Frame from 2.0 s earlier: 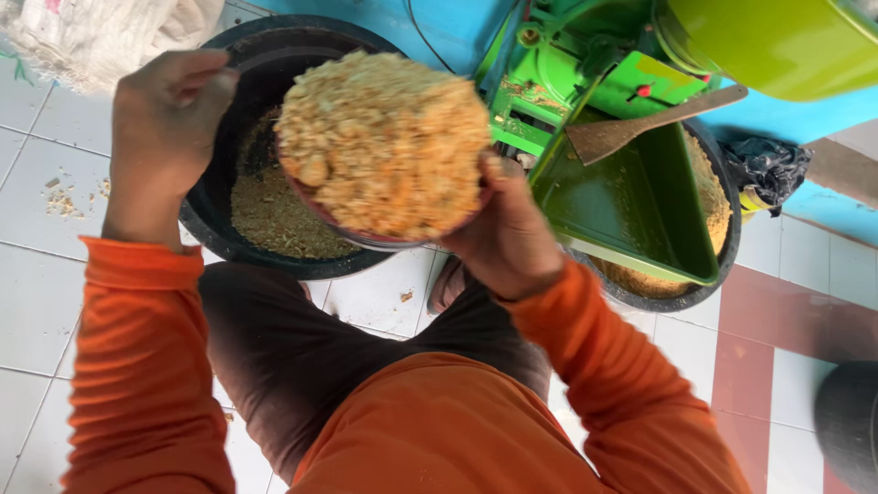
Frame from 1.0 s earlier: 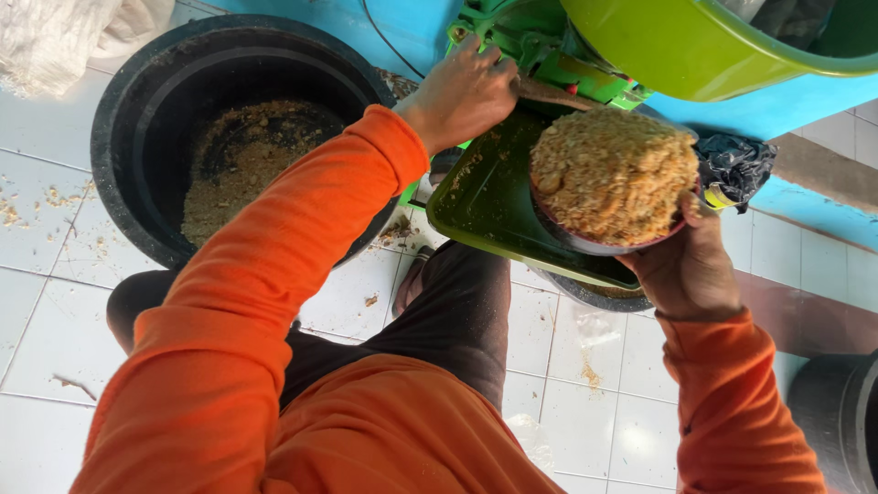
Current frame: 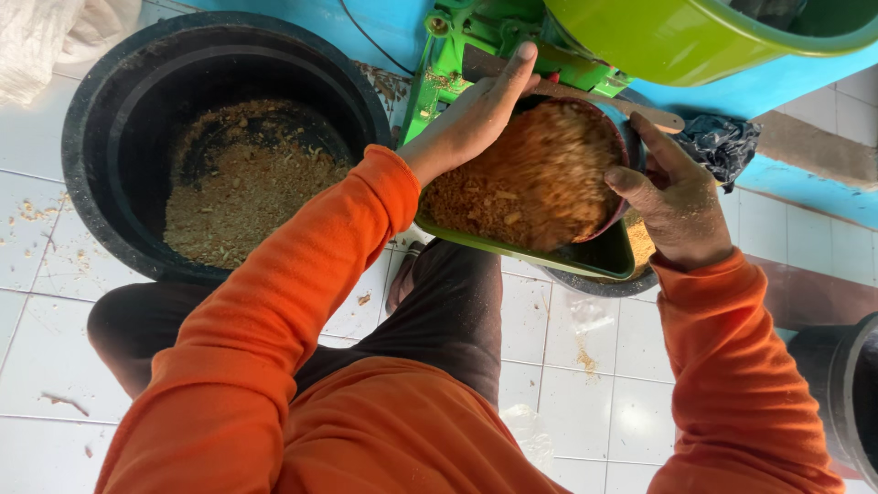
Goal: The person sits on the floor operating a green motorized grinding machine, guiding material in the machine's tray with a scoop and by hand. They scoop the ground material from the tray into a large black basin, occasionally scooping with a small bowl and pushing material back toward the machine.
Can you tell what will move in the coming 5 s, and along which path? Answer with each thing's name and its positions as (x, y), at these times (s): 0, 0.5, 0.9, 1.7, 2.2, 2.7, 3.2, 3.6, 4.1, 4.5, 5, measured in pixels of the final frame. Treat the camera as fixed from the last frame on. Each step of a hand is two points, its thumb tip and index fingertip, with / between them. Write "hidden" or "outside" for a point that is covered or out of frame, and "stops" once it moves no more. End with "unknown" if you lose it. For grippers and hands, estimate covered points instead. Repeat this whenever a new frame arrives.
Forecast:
small black bowl with red interior: (579, 172) (556, 147) (587, 150) (620, 132) (623, 123) (540, 66) (265, 129) (267, 150) (268, 171) stops
left hand: (518, 67)/(526, 74) (505, 65)/(535, 75) (512, 83)/(541, 75) (506, 125)/(518, 106) (455, 79)/(493, 51) (275, 74)/(276, 63) (106, 190)/(160, 192) (113, 159)/(199, 154) (67, 183)/(138, 178) (183, 164)/(184, 137) (488, 175)/(488, 170)
right hand: (609, 175)/(635, 123) (545, 215)/(563, 137) (571, 227)/(603, 155) (589, 245)/(627, 177) (578, 233)/(615, 166) (465, 203)/(480, 112) (216, 151)/(226, 98) (183, 178)/(171, 165) (211, 143)/(207, 126) (284, 251)/(271, 215) (566, 180)/(563, 163)

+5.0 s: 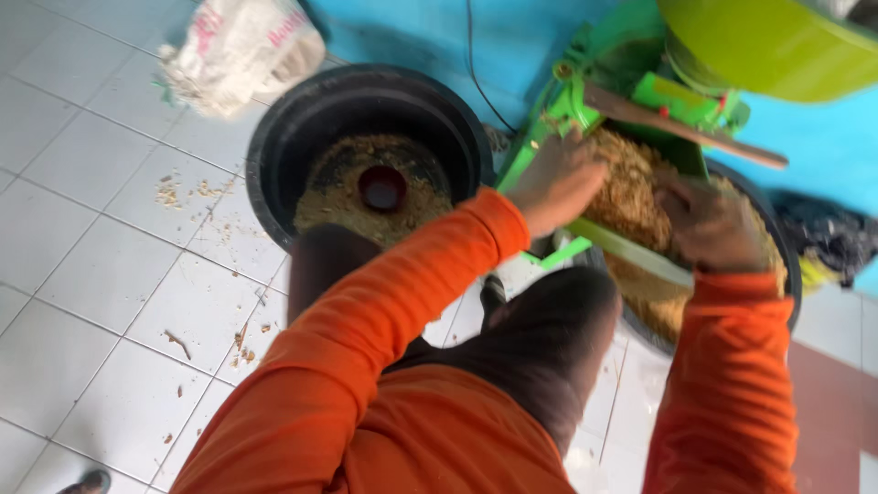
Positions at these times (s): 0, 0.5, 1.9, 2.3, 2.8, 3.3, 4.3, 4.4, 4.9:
wooden spatula: (682, 132) (682, 132) (710, 124) (781, 177) (796, 175) (775, 178) (767, 182) (795, 195) (739, 185)
left hand: (589, 180)/(589, 176) (573, 191)/(572, 186) (605, 173)/(606, 154) (594, 184)/(605, 166) (597, 189)/(603, 171) stops
right hand: (661, 195)/(660, 182) (659, 204)/(670, 187) (832, 142)/(823, 140) (835, 177)/(862, 191) (806, 186)/(877, 203) (782, 178)/(836, 189) (778, 218)/(828, 241) (810, 227)/(872, 249) (744, 229)/(787, 246)

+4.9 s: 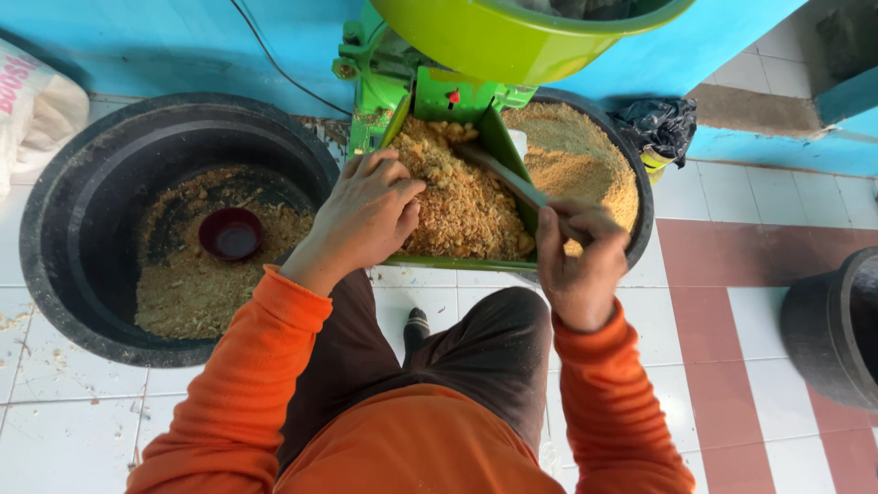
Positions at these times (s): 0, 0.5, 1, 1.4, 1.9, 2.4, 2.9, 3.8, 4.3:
wooden spatula: (524, 188) (528, 187) (531, 162) (542, 159) (543, 148) (554, 142) (542, 163) (562, 239) (532, 204)
left hand: (414, 206)/(418, 187) (410, 205)/(421, 184) (414, 204)/(416, 190) (410, 204)/(420, 191) (412, 201)/(423, 187) (409, 199)/(423, 183) (408, 198)/(423, 183) (439, 132)/(438, 134) (422, 89)/(419, 72)
right hand: (551, 216)/(588, 227) (555, 214)/(592, 228) (565, 179)/(604, 192) (575, 159)/(614, 169) (582, 142)/(620, 137) (580, 134)/(621, 145) (565, 175)/(609, 186) (609, 287)/(654, 305) (543, 244)/(583, 248)

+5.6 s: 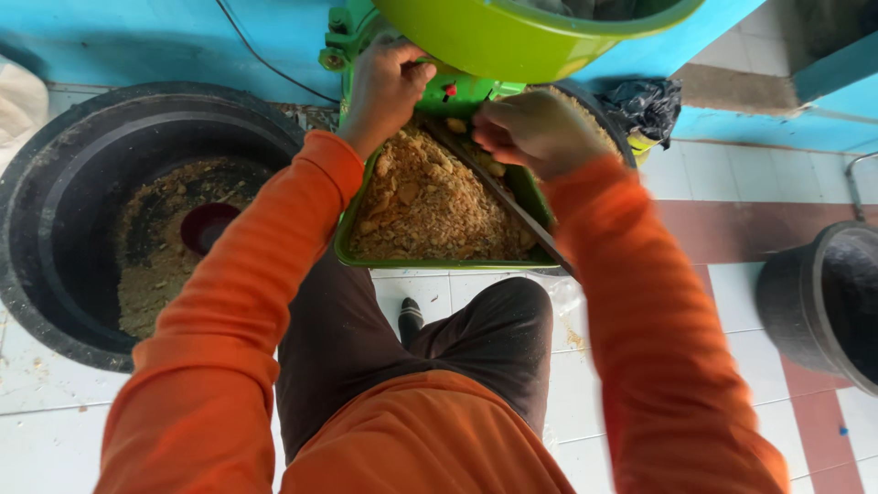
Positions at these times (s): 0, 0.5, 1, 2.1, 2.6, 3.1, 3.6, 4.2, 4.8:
wooden spatula: (501, 196) (501, 196) (501, 196) (501, 196) (501, 196) (501, 196) (501, 196) (501, 196) (548, 197)
left hand: (433, 66)/(429, 57) (437, 67)/(430, 55) (440, 61)/(433, 53) (440, 60)/(432, 54) (439, 61)/(432, 56) (420, 110)/(427, 124) (437, 80)/(488, 75) (427, 170)/(399, 120) (415, 172)/(389, 129)
right hand: (494, 107)/(485, 124) (493, 89)/(493, 84) (479, 82)/(485, 92) (462, 84)/(456, 93) (455, 85)/(470, 99) (488, 66)/(482, 72) (457, 69)/(457, 84) (576, 301)/(583, 246) (608, 229)/(634, 227)

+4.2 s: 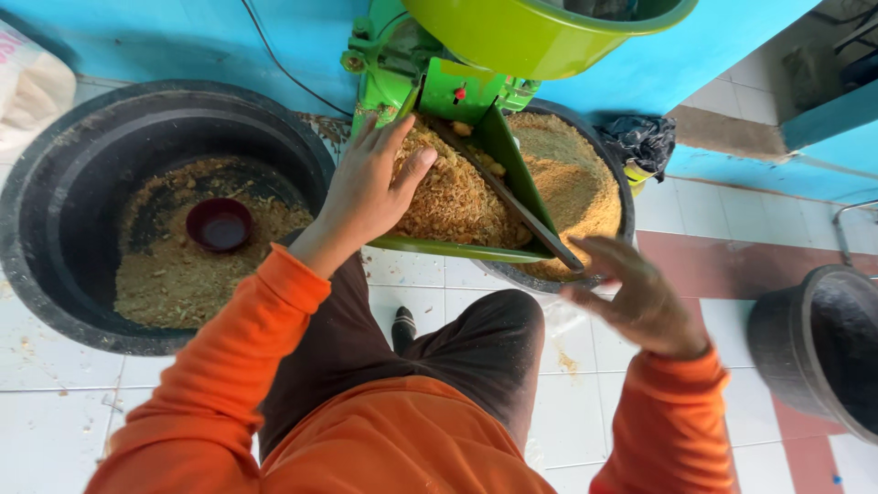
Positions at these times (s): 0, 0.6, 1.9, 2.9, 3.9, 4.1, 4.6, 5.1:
wooden spatula: (508, 196) (548, 193) (594, 209) (501, 170) (529, 177) (506, 167) (500, 179) (600, 200)
left hand: (434, 155)/(412, 111) (423, 156)/(402, 119) (433, 178)/(417, 144) (434, 179)/(420, 146) (437, 193)/(422, 169) (427, 170)/(415, 159) (406, 119)/(395, 136) (417, 184)/(410, 182)
right hand: (567, 294)/(577, 242) (599, 216)/(623, 214) (648, 228)/(671, 225) (523, 205)/(533, 198) (559, 204)/(571, 199) (543, 211)/(554, 208) (536, 221)/(546, 215) (670, 230)/(694, 220)

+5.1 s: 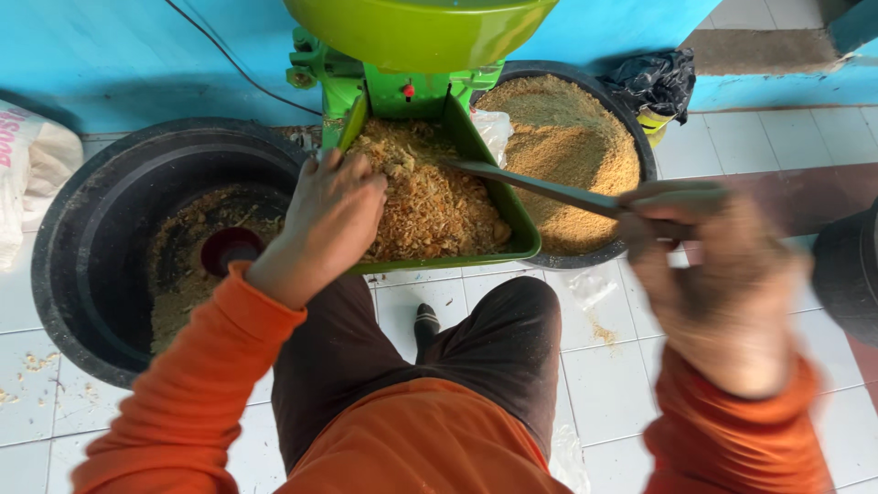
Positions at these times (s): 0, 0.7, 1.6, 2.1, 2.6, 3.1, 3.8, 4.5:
wooden spatula: (560, 193) (483, 185) (479, 178) (484, 177) (481, 185) (454, 176) (540, 200) (458, 174)
left hand: (377, 200)/(370, 199) (372, 191)/(375, 181) (365, 177)/(367, 164) (377, 207)/(374, 186) (378, 206)/(370, 183) (378, 207)/(370, 184) (382, 212)/(374, 190) (384, 214)/(375, 190)
right hand: (634, 224)/(657, 210) (509, 216)/(516, 211) (517, 222)/(528, 220) (518, 210)/(530, 216) (516, 218)/(529, 221) (480, 221)/(488, 214) (613, 239)/(637, 238) (481, 220)/(488, 213)

